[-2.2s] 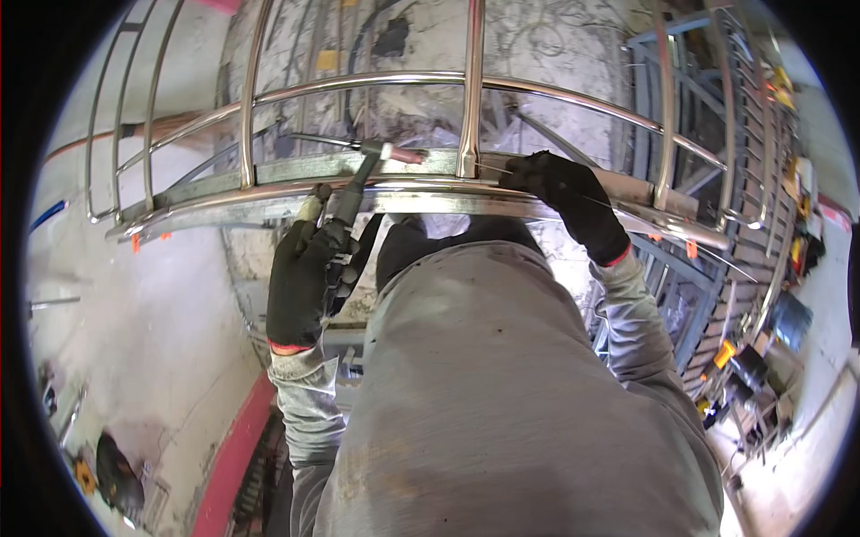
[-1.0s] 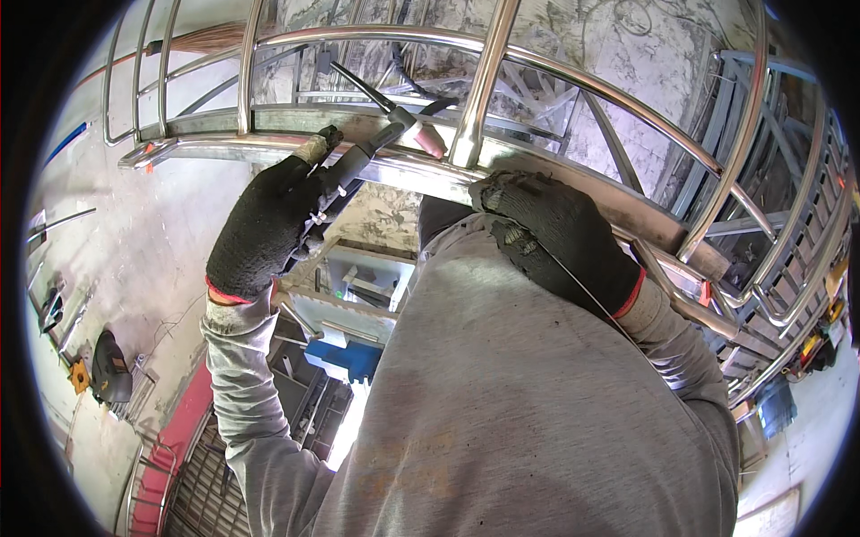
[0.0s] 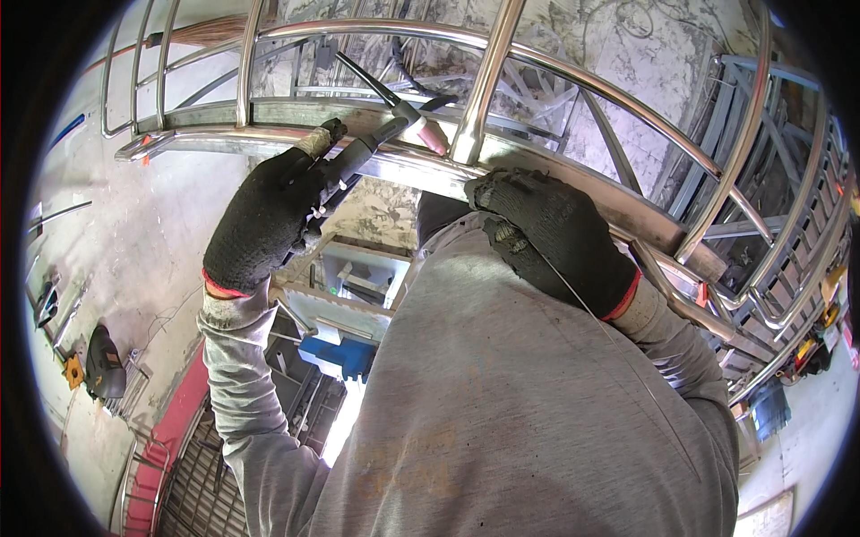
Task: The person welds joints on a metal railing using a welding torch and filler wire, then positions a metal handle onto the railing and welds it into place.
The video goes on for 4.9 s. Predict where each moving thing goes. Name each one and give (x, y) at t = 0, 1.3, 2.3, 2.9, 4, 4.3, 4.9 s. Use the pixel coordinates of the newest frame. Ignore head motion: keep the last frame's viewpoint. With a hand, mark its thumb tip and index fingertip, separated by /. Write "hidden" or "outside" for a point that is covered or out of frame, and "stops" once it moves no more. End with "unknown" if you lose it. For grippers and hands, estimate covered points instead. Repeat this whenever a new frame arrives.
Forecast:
thin filler wire: (578, 295) (579, 293) (589, 291) (600, 262) stops
left hand: (316, 194)/(346, 139) (325, 191)/(352, 149) (322, 180)/(334, 164) (336, 215)/(365, 149) (339, 196)/(346, 145) (337, 221)/(347, 192) (336, 212)/(347, 183)
right hand: (495, 226)/(480, 194) (497, 222)/(480, 190) (509, 232)/(500, 202) (519, 231)/(512, 199) (524, 211)/(514, 187) stops

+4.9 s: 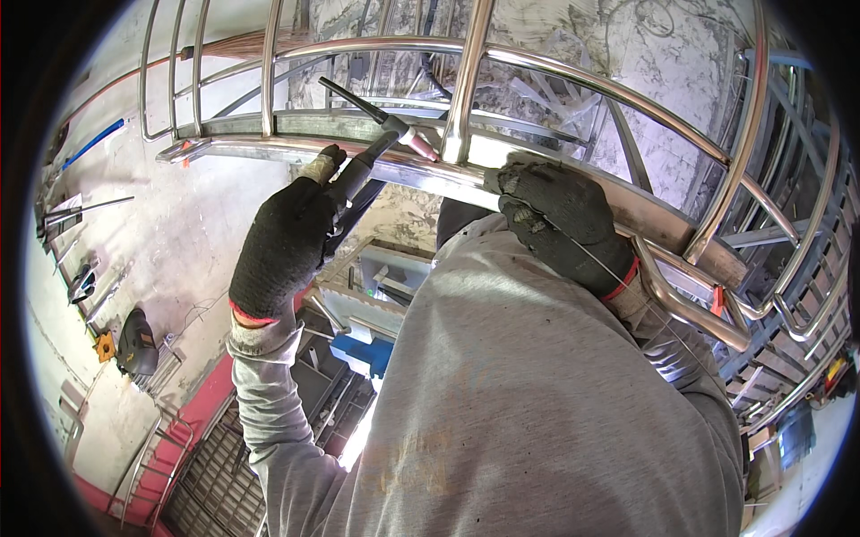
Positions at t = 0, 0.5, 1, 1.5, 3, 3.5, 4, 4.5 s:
left hand: (338, 209)/(347, 184) (336, 238)/(345, 207) (333, 222)/(346, 167) (334, 215)/(352, 172) (339, 212)/(344, 179) (342, 234)/(349, 198) (339, 217)/(359, 168) (353, 221)/(364, 157)

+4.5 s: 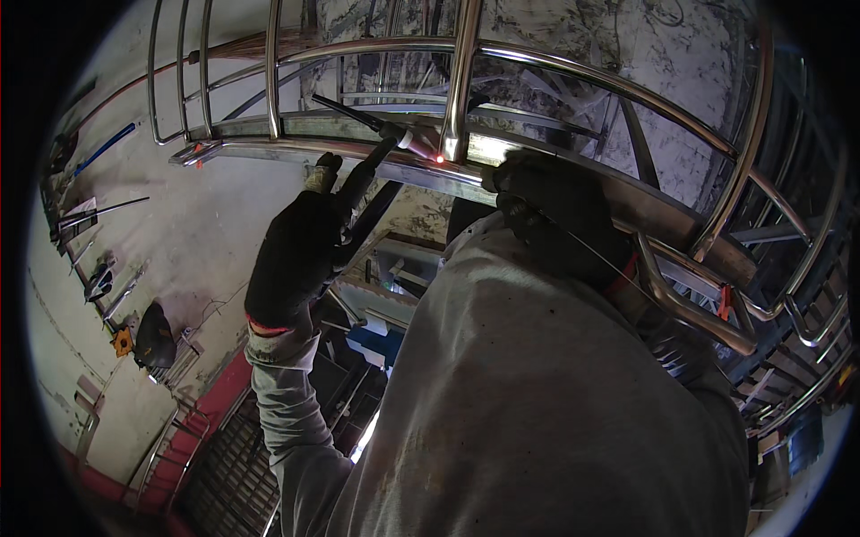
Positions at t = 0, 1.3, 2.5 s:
TIG welding torch: (370, 161) (371, 183) (370, 178)
thin filler wire: (598, 255) (613, 225) (598, 227)
left hand: (355, 220)/(362, 159) (354, 228)/(344, 193) (351, 225)/(343, 187)
right hand: (510, 208)/(497, 184) (529, 199)/(501, 174) (516, 187)/(488, 172)

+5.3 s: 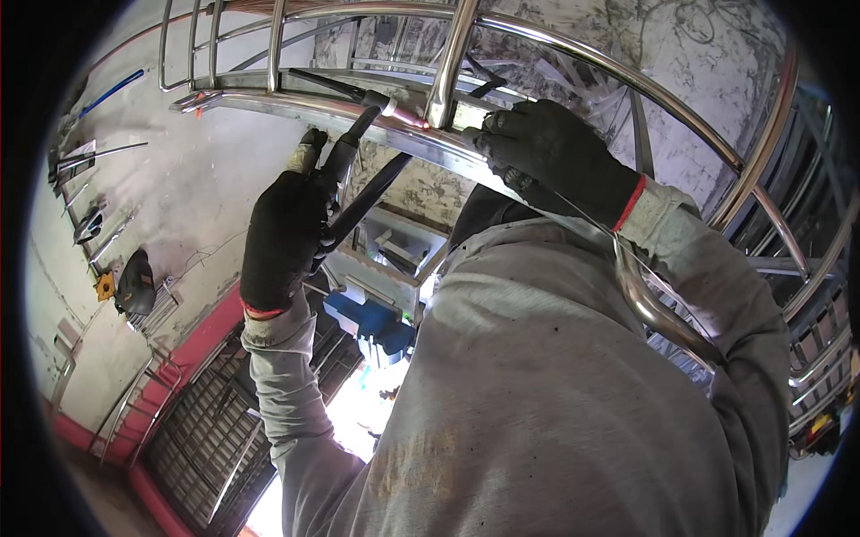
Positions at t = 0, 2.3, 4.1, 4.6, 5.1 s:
left hand: (322, 193)/(332, 150) (332, 206)/(333, 193) (332, 223)/(337, 200) (335, 210)/(339, 182) (334, 209)/(337, 200)

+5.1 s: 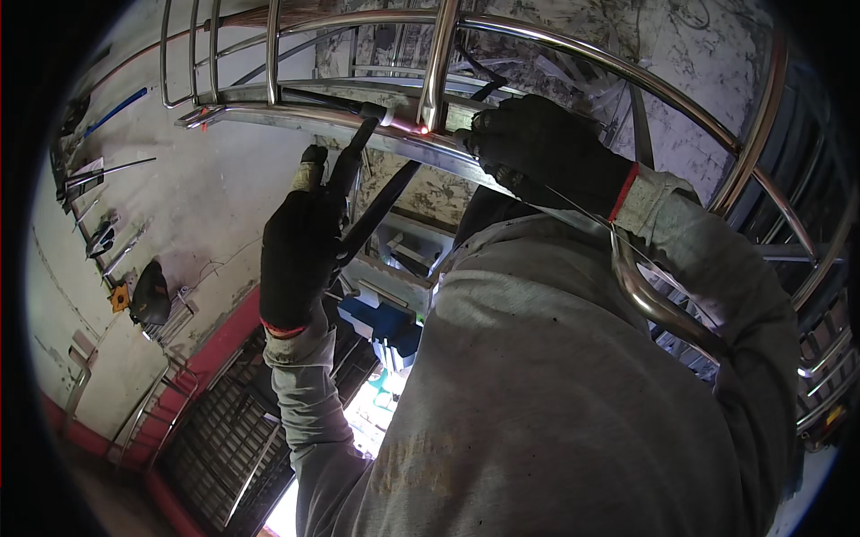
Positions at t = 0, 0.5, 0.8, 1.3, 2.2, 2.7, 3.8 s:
left hand: (335, 214)/(338, 206) (333, 235)/(337, 204) (335, 230)/(336, 208) (335, 224)/(335, 197) (337, 219)/(338, 189) (339, 216)/(339, 208) (348, 223)/(354, 168)

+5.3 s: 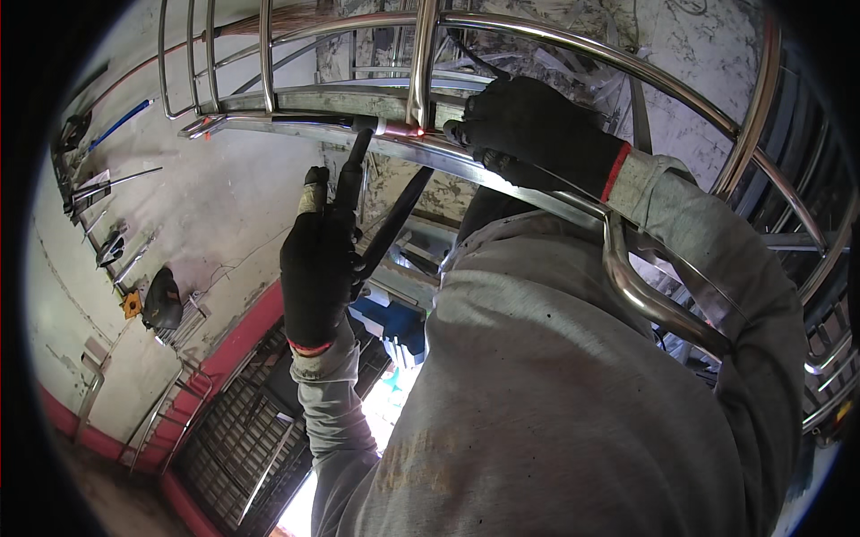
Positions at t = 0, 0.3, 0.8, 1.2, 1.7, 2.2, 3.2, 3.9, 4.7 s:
TIG welding torch: (353, 162) (356, 162) (368, 158) (358, 167) (360, 168) (361, 165) (378, 164) (363, 169) (320, 179)
thin filler wire: (586, 196) (586, 195) (589, 200) (583, 198) (585, 197) (584, 198) (585, 198) (595, 151) (772, 118)
left hand: (341, 232)/(346, 223) (349, 243)/(351, 222) (366, 216)/(354, 219) (362, 252)/(364, 234) (358, 239)/(359, 232) (356, 237)/(358, 232) (384, 222)/(359, 194) (368, 247)/(369, 229) (343, 235)/(358, 190)
right hand: (486, 145)/(471, 134) (481, 148)/(465, 136) (485, 129)/(476, 131) (478, 147)/(468, 142) (482, 145)/(479, 145) (475, 142)/(481, 143) (473, 144)/(452, 131) (477, 113)/(474, 103) (664, 68)/(623, 66)

